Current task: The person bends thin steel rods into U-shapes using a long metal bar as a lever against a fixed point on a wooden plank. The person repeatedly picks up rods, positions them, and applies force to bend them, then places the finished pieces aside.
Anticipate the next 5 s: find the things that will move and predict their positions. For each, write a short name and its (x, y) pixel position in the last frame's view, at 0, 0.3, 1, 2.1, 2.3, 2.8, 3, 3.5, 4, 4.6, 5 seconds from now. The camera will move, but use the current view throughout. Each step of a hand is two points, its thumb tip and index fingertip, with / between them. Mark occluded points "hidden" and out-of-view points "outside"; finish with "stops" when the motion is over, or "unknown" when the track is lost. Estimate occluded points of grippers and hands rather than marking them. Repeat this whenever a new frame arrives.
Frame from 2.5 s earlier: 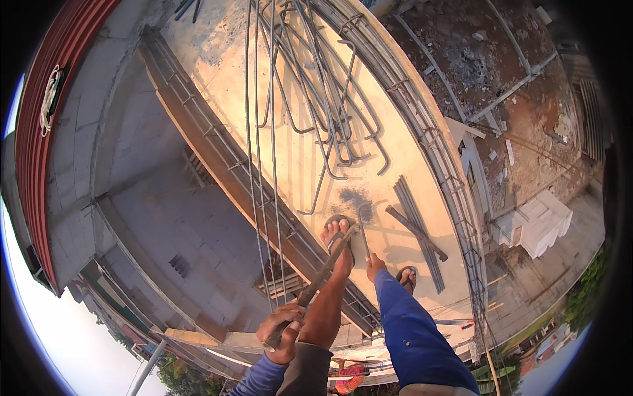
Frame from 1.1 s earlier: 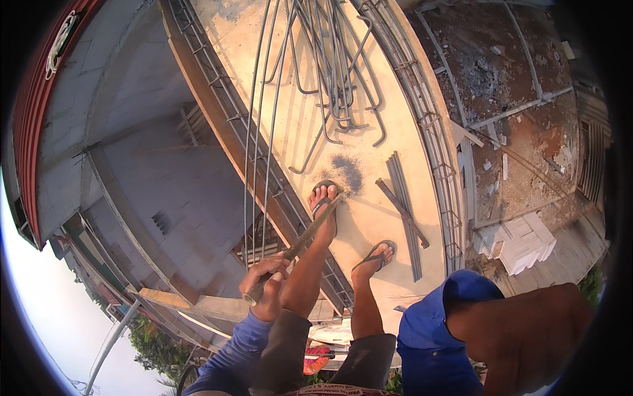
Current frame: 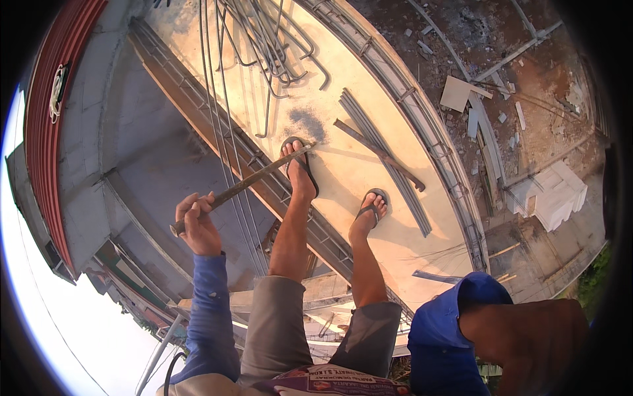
long dark metal bending bar: (247, 182) (246, 181) (263, 172) (243, 171) (244, 164) (230, 145) (226, 141) (239, 147) (246, 152) (260, 157) (256, 152)
thin steel rod: hidden hidden (389, 156) (348, 77) (316, 85) (316, 134) (322, 156) (336, 175) (334, 180) stops
left hand: (193, 208)/(195, 196) (187, 211)/(189, 197) (180, 212)/(185, 199) (183, 204)/(187, 191) (195, 198)/(198, 185) (181, 182)/(190, 175) (165, 180)/(185, 168) (145, 197)/(180, 185) (151, 206)/(186, 192) (176, 230)/(211, 220) (171, 217)/(210, 205)

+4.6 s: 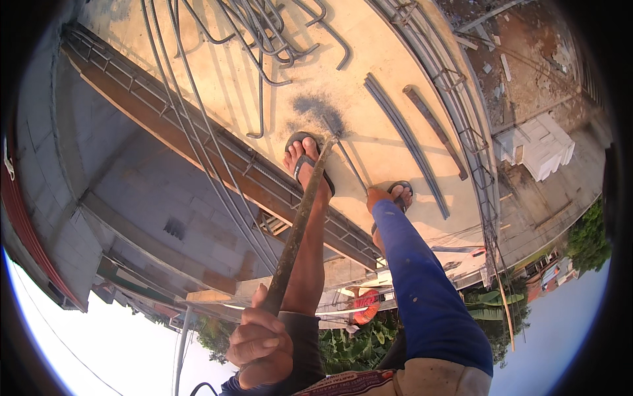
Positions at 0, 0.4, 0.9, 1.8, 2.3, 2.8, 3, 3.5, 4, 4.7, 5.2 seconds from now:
long dark metal bending bar: (300, 220) (296, 220) (313, 226) (310, 265) (220, 284) (196, 255) (192, 262) (202, 260) (201, 295) (326, 261) (283, 312)
rusty metal bending key: (438, 131) (438, 131) (427, 128) (536, 163) (274, 49) (276, 66) (276, 67) (281, 68) (245, 99) (417, 254) (378, 229)
left hand: (239, 383)/(273, 349) (227, 379)/(269, 342) outside/(247, 336) (205, 348)/(213, 326) (223, 352)/(224, 325) (205, 353)/(211, 326) (210, 351)/(212, 329) (213, 353)/(221, 328) (207, 340)/(215, 320) (232, 390)/(238, 373) (276, 308)/(280, 276)
right hand: (370, 199)/(370, 197) (368, 199)/(369, 198) (448, 167)/(442, 173) (561, 145)/(532, 128) outside outside outside outside/(239, 7) (181, 36)/(206, 50) (376, 321)/(376, 298) (392, 213)/(381, 187)

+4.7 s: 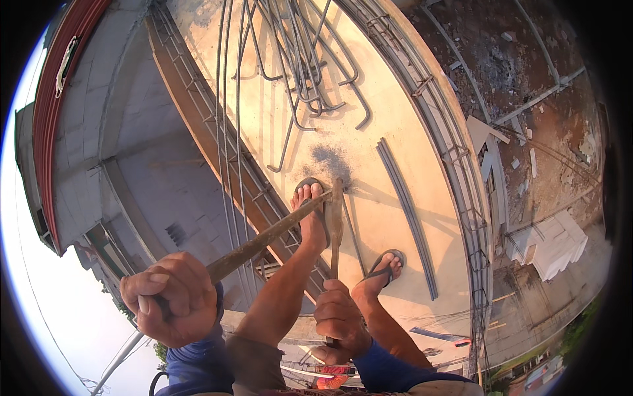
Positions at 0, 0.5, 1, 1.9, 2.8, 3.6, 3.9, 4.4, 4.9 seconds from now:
long dark metal bending bar: (265, 239) (218, 272) (217, 255) (204, 260) (227, 224) (213, 200) (199, 204) (218, 201) (195, 194)
rusty metal bending key: (335, 247) (377, 225) (391, 242) (348, 229) (418, 181) (427, 173) stops
thin steel rod: (354, 236) (354, 236) (354, 236) (354, 236) (354, 236) (417, 205) (439, 178) (349, 176) (329, 159)
left hand: (140, 301)/(153, 282) (211, 252)/(225, 231) (220, 246)/(232, 221) (193, 288)/(227, 269) (126, 269)/(160, 254) (116, 258)/(150, 256) (117, 249)/(150, 242) (116, 255)/(152, 247) (106, 244)/(141, 236)
right hand: (308, 347)/(318, 328) (365, 262)/(362, 238) (375, 255)/(374, 260) (339, 299)/(348, 292) (437, 225)/(444, 223) (442, 180)/(441, 195) (511, 232)/(501, 226) (363, 213)/(359, 214) (335, 160)/(343, 162)

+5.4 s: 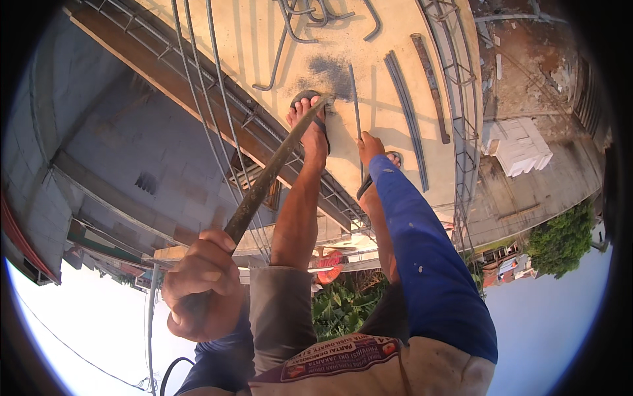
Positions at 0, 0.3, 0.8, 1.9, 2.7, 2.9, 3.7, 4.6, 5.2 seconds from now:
long dark metal bending bar: (267, 178) (292, 184) (325, 195) (359, 205) (316, 163) (312, 174) (328, 241) (274, 199) (278, 218)
rusty metal bending key: (433, 87) (433, 87) (433, 87) (433, 87) (434, 103) (447, 111) (377, 36) (346, 30) (340, 24)
thin steel rod: (359, 134) (353, 138) (352, 140) (357, 146) stops
left hand: (181, 308)/(219, 288) (195, 332)/(237, 324) (252, 336)/(290, 327) (271, 334)/(315, 302) (215, 381)/(263, 289) (211, 374)/(262, 288) (297, 341)/(324, 288) (274, 340)/(299, 287) (248, 324)/(267, 273)
right hand: (357, 139)/(362, 139) (353, 146)/(358, 144) (351, 150)/(354, 147) (394, 135)/(392, 138) (446, 134)/(440, 131) (462, 145)/(458, 140) outside outside outside

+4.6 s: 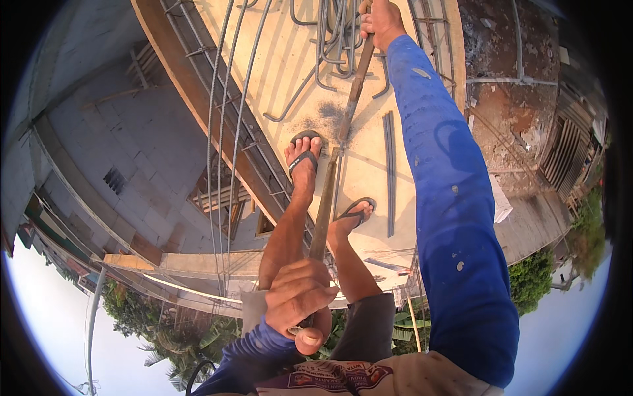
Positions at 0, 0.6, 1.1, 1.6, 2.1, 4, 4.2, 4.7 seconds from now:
long dark metal bending bar: (322, 218) (334, 231) (376, 266) (389, 253) (372, 273) (344, 239) (356, 228) (336, 228)
rusty metal bending key: (357, 84) (355, 79) (377, 170) (456, 273) (385, 236) (394, 162) (407, 159) (407, 159)
thin steel rod: (337, 188) (337, 188) (337, 188) (337, 188) (337, 188) (337, 188) (336, 189) (354, 138)
left hand: (318, 339)/(333, 292) (291, 327)/(312, 279) (320, 333)/(343, 293) (324, 345)/(359, 304) (387, 280)/(387, 246) (302, 312)/(289, 295) (312, 313)/(300, 299) (295, 309)/(285, 295)
right hand: outside/(365, 5) outside/(343, 5) (372, 144)/(362, 161) (369, 292)/(369, 285) (367, 233)/(366, 226) (393, 202)/(402, 197) (339, 199)/(344, 195) (346, 150)/(346, 148)

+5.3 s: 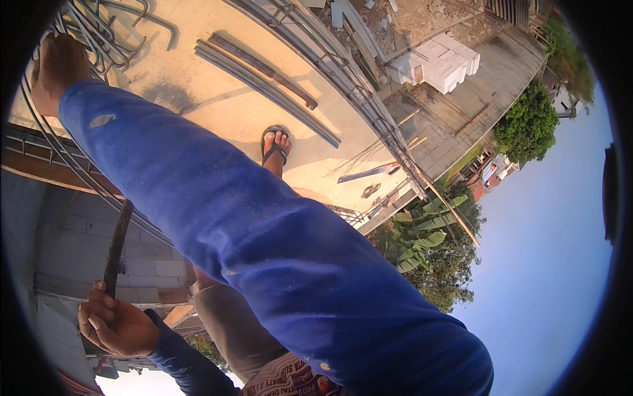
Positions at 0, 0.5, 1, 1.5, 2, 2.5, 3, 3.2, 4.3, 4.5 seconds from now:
long dark metal bending bar: (123, 223) (133, 208) (122, 214) (100, 223) (103, 206) (120, 207) (128, 211) (133, 210) (142, 212) (136, 214)
thin steel rod: hidden (257, 92) (247, 54) (178, 88) (219, 130) (227, 141) (225, 140) (228, 139) stops
left hand: (90, 321)/(86, 304) (117, 345)/(107, 328) (105, 327)/(94, 312) (88, 322)/(86, 308) (89, 339)/(99, 336) (111, 349)/(106, 332) (122, 350)/(111, 326) (133, 365)/(121, 332) (146, 362)/(157, 329) (133, 363)/(144, 329)
right hand: (77, 95)/(83, 89) (269, 107)/(274, 95) (266, 92)/(270, 86) (192, 111)/(197, 106) (233, 148)/(236, 143) (241, 152)/(242, 147) (239, 152)/(240, 147) (241, 152)/(242, 147) (248, 154)/(248, 149) (247, 154)/(246, 150)

